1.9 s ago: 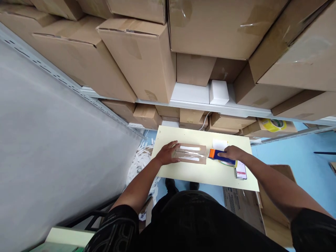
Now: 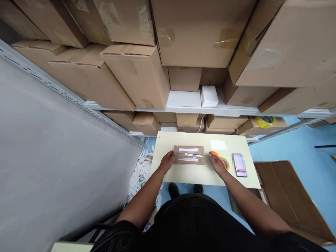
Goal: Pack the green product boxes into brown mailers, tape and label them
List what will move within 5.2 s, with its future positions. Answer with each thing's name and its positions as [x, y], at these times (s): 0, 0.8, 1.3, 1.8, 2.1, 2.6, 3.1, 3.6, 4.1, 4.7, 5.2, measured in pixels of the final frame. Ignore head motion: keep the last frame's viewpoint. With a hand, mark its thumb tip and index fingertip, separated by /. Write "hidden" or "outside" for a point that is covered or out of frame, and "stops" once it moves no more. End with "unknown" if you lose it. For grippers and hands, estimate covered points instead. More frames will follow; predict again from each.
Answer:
brown cardboard mailer box: [189, 155] [194, 152] [195, 152] [196, 150] [196, 150] [196, 150] [196, 150] [196, 150] [196, 150] [194, 151] [190, 154]
orange and blue tape dispenser: [220, 161] [220, 162] [220, 162] [221, 159] [225, 164] [224, 173] [219, 188] [213, 179] [208, 178] [202, 181] [206, 176]
left hand: [176, 153]/[176, 152] [177, 155]/[179, 154] [180, 158]/[180, 161] [189, 165]/[190, 166] [212, 155]/[211, 153] [215, 163]/[212, 163] [206, 160]/[206, 161] [209, 156]/[210, 155] [206, 157]/[208, 153] [196, 147]/[200, 143] [176, 164]/[182, 150]
right hand: [209, 156]/[208, 158] [207, 159]/[206, 157] [206, 166]/[207, 159] [216, 166]/[218, 166] [224, 171]/[224, 171] [221, 172]/[224, 180] [220, 182]/[217, 191] [216, 173]/[208, 175] [210, 172]/[202, 174] [207, 174]/[199, 176] [210, 170]/[202, 172]

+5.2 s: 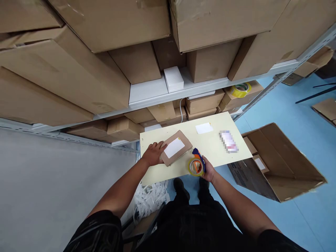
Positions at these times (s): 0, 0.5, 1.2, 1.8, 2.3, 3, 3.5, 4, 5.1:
brown cardboard mailer box: [174, 148] [178, 144] [179, 143] [176, 143] [175, 141] [178, 139] [176, 141] [176, 141] [172, 145]
orange and blue tape dispenser: [196, 164] [195, 143] [199, 175] [198, 145] [201, 153] [196, 146] [196, 143] [194, 170] [200, 169]
left hand: [164, 162]/[167, 145] [183, 161]/[175, 145] [184, 158]/[177, 144] [181, 158]/[178, 146] [180, 154]/[172, 138] [181, 161]/[176, 147] [180, 159]/[175, 143] [185, 156]/[176, 142] [182, 156]/[173, 142]
right hand: [201, 156]/[194, 161] [197, 135]/[194, 142] [201, 165]/[194, 170] [199, 138]/[195, 143] [202, 146]/[197, 151] [198, 140]/[193, 145] [197, 136]/[194, 142] [198, 162]/[191, 165] [202, 159]/[195, 164]

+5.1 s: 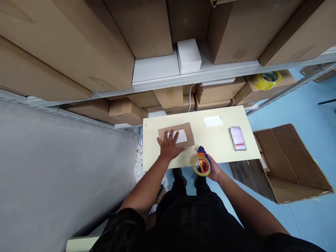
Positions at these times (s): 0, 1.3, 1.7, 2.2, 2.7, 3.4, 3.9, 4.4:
orange and blue tape dispenser: [202, 163] [212, 172] [198, 157] [201, 144] [206, 167] [203, 164] [193, 165] [214, 144]
left hand: [185, 148]/[178, 132] [184, 157]/[181, 137] [192, 151]/[181, 136] [182, 150]/[180, 132] stops
right hand: [205, 154]/[198, 158] [212, 159]/[208, 166] [203, 150]/[194, 153] [203, 136]/[198, 142] [206, 155]/[203, 161] [201, 151]/[201, 159] [190, 154]/[194, 160] [213, 151]/[217, 153]

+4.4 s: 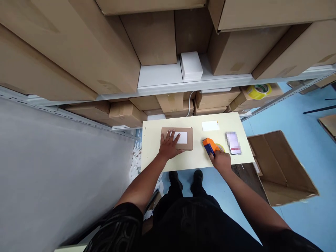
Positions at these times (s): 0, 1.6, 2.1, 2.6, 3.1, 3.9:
left hand: [183, 151]/[179, 134] [163, 147]/[165, 143] [163, 138]/[167, 136] [162, 135]/[165, 133] [204, 128]/[205, 128] [205, 126]/[204, 128]
right hand: [211, 154]/[215, 156] [199, 139]/[196, 145] [193, 133]/[193, 135] [199, 137]/[196, 142] [214, 138]/[212, 143] [223, 137]/[219, 140]

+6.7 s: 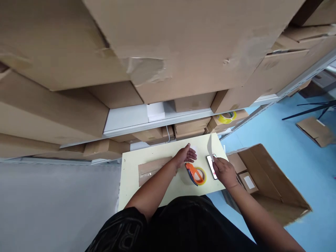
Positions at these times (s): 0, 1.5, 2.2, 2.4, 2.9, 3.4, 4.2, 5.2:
white adhesive label: [210, 146] [159, 175] [149, 187] [149, 192] [150, 193] [148, 195] [139, 208] [109, 204]
left hand: [189, 143]/[195, 154] [119, 210]/[127, 203] [126, 213]/[134, 207] [128, 211]/[134, 207] [128, 211]/[133, 210] [126, 212]/[132, 210] [113, 232]/[122, 228] [80, 248]/[85, 244]
right hand: [213, 162]/[210, 160] [148, 196]/[154, 190] [133, 206]/[138, 198] [130, 209]/[135, 202] [136, 203]/[138, 202] [131, 209]/[137, 207] [118, 223]/[125, 220] [76, 233]/[90, 227]

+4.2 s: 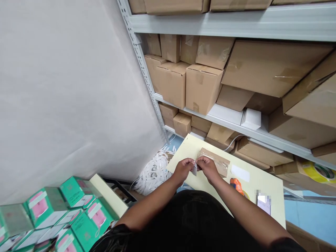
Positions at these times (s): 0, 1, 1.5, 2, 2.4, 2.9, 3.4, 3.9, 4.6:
white adhesive label: [194, 167] [171, 148] [174, 149] [177, 148] [182, 149] [198, 153] [217, 158] [214, 157] [211, 160]
left hand: [195, 162]/[196, 165] [144, 160]/[145, 161] [141, 159]/[140, 161] [156, 152]/[156, 156] [174, 145]/[173, 150] [194, 152]/[191, 155] [209, 154]/[205, 157] [204, 154]/[202, 157] [204, 155]/[201, 157]
right hand: [196, 160]/[197, 163] [175, 147]/[177, 151] [183, 149]/[184, 152] [185, 152]/[186, 155] [190, 156]/[191, 157] [211, 164]/[213, 165] [225, 166]/[224, 170] [224, 164]/[223, 169] [221, 165]/[219, 168]

